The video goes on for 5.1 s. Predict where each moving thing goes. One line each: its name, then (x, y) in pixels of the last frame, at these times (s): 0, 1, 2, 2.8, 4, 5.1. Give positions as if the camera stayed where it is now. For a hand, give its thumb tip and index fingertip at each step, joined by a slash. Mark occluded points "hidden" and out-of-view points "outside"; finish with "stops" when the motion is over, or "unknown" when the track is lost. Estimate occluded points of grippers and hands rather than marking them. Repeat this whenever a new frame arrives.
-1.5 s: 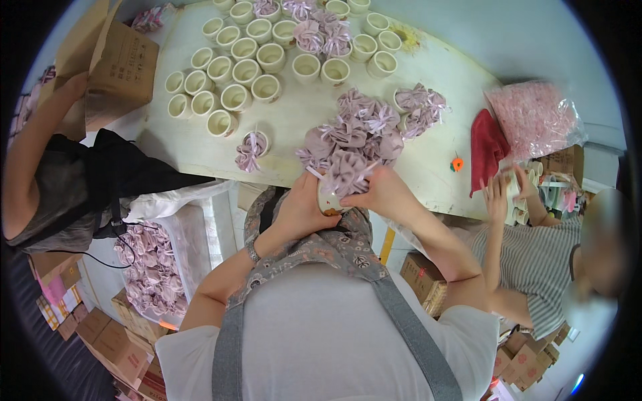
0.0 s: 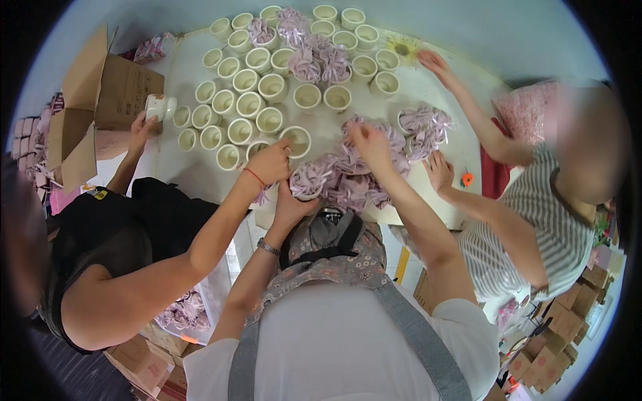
cream ceramic cup: (304, 188) (315, 155) stops
lilac drawstring pouch: (310, 178) (315, 149) stops
cream ceramic cup: (337, 98) (326, 214) (337, 228) (332, 239) (333, 230) (332, 231)
lilac drawstring pouch: hidden hidden (370, 203) (359, 213) (355, 208) (345, 218)
left hand: (319, 197)/(298, 170) (336, 238)/(317, 190) (346, 243)/(340, 182) (344, 249)/(339, 197) (345, 241)/(329, 198) (344, 246)/(337, 200)
right hand: (347, 129)/(351, 131) (345, 217)/(340, 195) (380, 164)/(374, 157) (360, 230)/(363, 183) (361, 227)/(362, 212) (363, 225)/(353, 193)

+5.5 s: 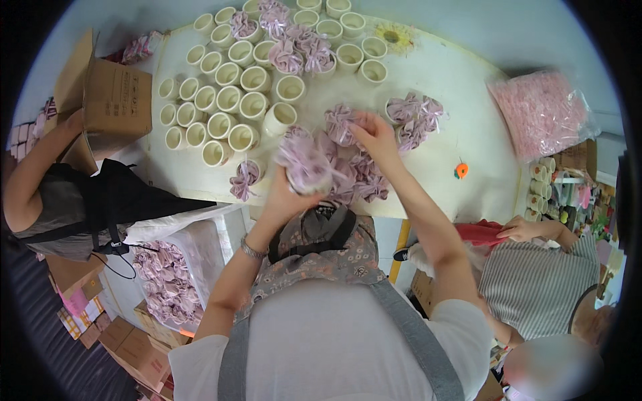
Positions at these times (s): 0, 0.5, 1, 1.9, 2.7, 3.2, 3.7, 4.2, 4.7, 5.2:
cream ceramic cup: (306, 180) (336, 108) stops
lilac drawstring pouch: (306, 158) (339, 99) stops
cream ceramic cup: (281, 118) (281, 118) (274, 121) (324, 240) (325, 250) (323, 237) (319, 231) (321, 238) stops
lilac drawstring pouch: (342, 124) (371, 130) (372, 138) (364, 211) (318, 234) (321, 219) (308, 197) (313, 217) stops
left hand: (326, 197)/(303, 154) (343, 122)/(330, 100) (270, 135)/(266, 133) (320, 254)/(313, 180) (335, 268)/(324, 200) (340, 258)/(324, 205) (333, 247)/(317, 201) (336, 253)/(325, 209) (329, 255)/(318, 207) (327, 254)/(314, 206)
right hand: (344, 148)/(346, 127) (371, 143)/(381, 126) (371, 145)/(385, 129) (372, 197)/(375, 166) (331, 249)/(320, 215) (327, 238)/(331, 215) (310, 205)/(311, 191) (343, 234)/(330, 210) (339, 243)/(325, 215) (341, 244)/(342, 232)

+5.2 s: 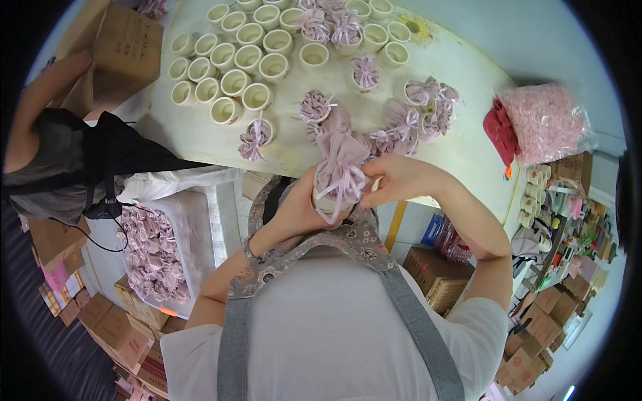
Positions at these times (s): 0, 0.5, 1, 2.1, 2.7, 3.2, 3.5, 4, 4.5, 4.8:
cream ceramic cup: (331, 204) (335, 204) (330, 206) (383, 106) stops
lilac drawstring pouch: (341, 170) (344, 177) (335, 199) (384, 99) stops
cream ceramic cup: (314, 56) (314, 56) (314, 56) (302, 74) (298, 182) (323, 186) (316, 207) (337, 193) (341, 205) (333, 198)
lilac drawstring pouch: hidden hidden hidden (346, 115) (326, 135) (355, 150) (374, 184) (363, 153) (354, 166) (342, 161)
left hand: (345, 219)/(335, 167) (340, 225)/(342, 172) (338, 229)/(327, 149) (300, 87)/(294, 79) (307, 186)/(286, 158) (329, 211)/(328, 137) (304, 216)/(348, 156) (341, 216)/(348, 162) (348, 227)/(336, 163) (343, 216)/(328, 160)
right hand: (365, 205)/(363, 196) (352, 198)/(354, 187) (347, 205)/(327, 192) (378, 131)/(413, 104) (325, 129)/(334, 114) (355, 174)/(372, 128) (369, 189)/(362, 153) (335, 172)/(336, 148) (340, 189)/(338, 168) (332, 173)/(342, 146)

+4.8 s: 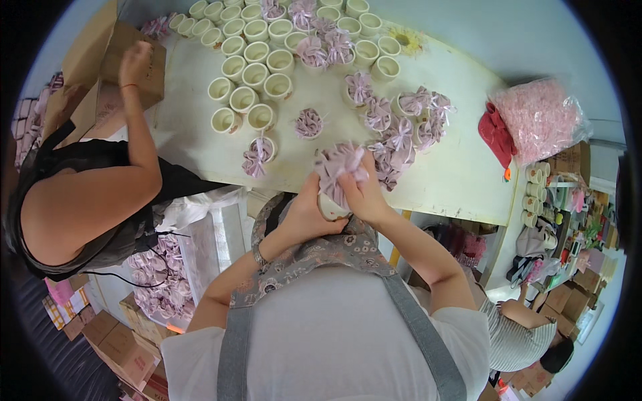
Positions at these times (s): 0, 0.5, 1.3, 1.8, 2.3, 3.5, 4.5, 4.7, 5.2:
cream ceramic cup: (334, 204) (320, 204) (322, 196) (358, 124) (347, 119) stops
lilac drawstring pouch: (341, 168) (326, 188) (324, 188) (360, 129) (347, 119) stops
cream ceramic cup: (261, 117) (261, 117) (261, 117) (261, 117) (260, 120) (326, 207) (324, 200) (331, 211) (329, 208)
lilac drawstring pouch: hidden hidden (353, 155) (353, 155) (353, 155) (346, 222) (347, 173) (347, 187) (351, 199)
left hand: (345, 221)/(328, 169) (334, 220)/(320, 165) (331, 212)/(327, 176) (296, 126)/(287, 104) (267, 133)/(259, 127) (337, 233)/(343, 154) (342, 217)/(323, 162) (338, 228)/(339, 172) (337, 230)/(343, 181)
right hand: (332, 179)/(340, 154) (332, 202)/(328, 187) (333, 199)/(326, 174) (346, 133)/(361, 110) (344, 132)/(356, 107) (368, 221)/(349, 202) (343, 196)/(347, 168) (344, 208)/(341, 193) (338, 211)/(334, 187)

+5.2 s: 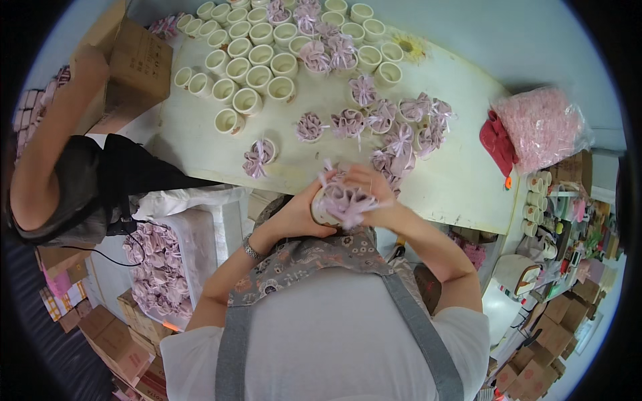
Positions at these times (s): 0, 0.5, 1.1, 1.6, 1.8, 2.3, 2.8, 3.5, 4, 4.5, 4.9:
cream ceramic cup: (326, 209) (325, 204) (330, 171) (331, 93) (332, 98) (328, 102) stops
lilac drawstring pouch: (348, 200) (339, 179) (334, 154) (331, 84) (333, 90) (328, 94) stops
cream ceramic cup: (281, 89) (281, 89) (281, 89) (281, 89) (281, 89) (270, 103) (318, 202) (333, 213) (336, 216) stops
lilac drawstring pouch: hidden hidden hidden (337, 172) (335, 178) (375, 160) (341, 169) (318, 185) (339, 192) (342, 195) (344, 204)
left hand: (335, 232)/(341, 184) (333, 224)/(325, 179) (342, 185)/(342, 158) (329, 114)/(333, 88) (327, 120)/(331, 92) (272, 113)/(264, 108) (334, 225)/(319, 169) (349, 234)/(345, 194) (350, 236)/(348, 196) (350, 237)/(340, 190) (351, 242)/(342, 184)
right hand: (336, 212)/(332, 188) (345, 208)/(348, 191) (331, 171)/(337, 151) (352, 189)/(340, 176) (345, 188)/(337, 179) (371, 169)/(375, 146) (344, 184)/(339, 163) (329, 205)/(328, 178) (358, 217)/(350, 199) (350, 225)/(350, 215) (356, 227)/(360, 220)

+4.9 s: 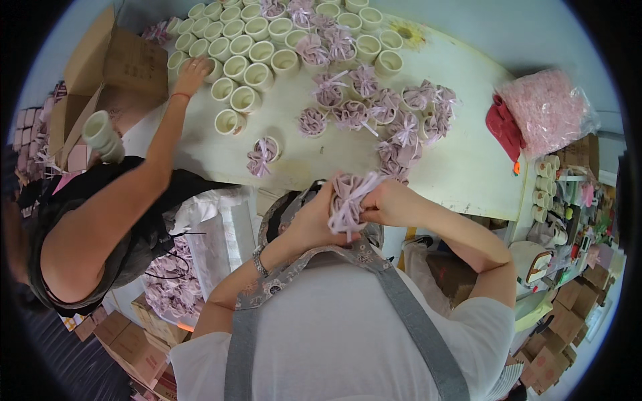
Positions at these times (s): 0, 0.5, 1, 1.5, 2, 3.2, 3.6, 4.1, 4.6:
cream ceramic cup: (344, 214) (329, 169) (345, 138) stops
lilac drawstring pouch: (350, 198) (333, 162) (345, 136) stops
cream ceramic cup: (230, 122) (230, 122) (230, 122) (217, 139) (339, 217) (336, 208) (345, 215) (327, 204) (316, 200)
lilac drawstring pouch: (404, 138) (404, 138) (403, 134) (403, 147) (358, 183) (341, 191) (345, 204) (334, 186) (324, 187)
left hand: (358, 237)/(346, 178) (337, 173)/(334, 145) (271, 148)/(264, 128) (237, 143)/(198, 124) (349, 242)/(353, 193) (356, 231)/(344, 179) (354, 228)/(341, 177) (341, 215)/(323, 168) (334, 216)/(320, 173)
right hand: (364, 221)/(367, 214) (390, 170)/(389, 161) (392, 149)/(392, 143) (442, 129)/(421, 122) (385, 148)/(344, 152) (323, 203)/(330, 181) (345, 213)/(342, 197) (331, 204)/(331, 181) (338, 201)/(327, 185)

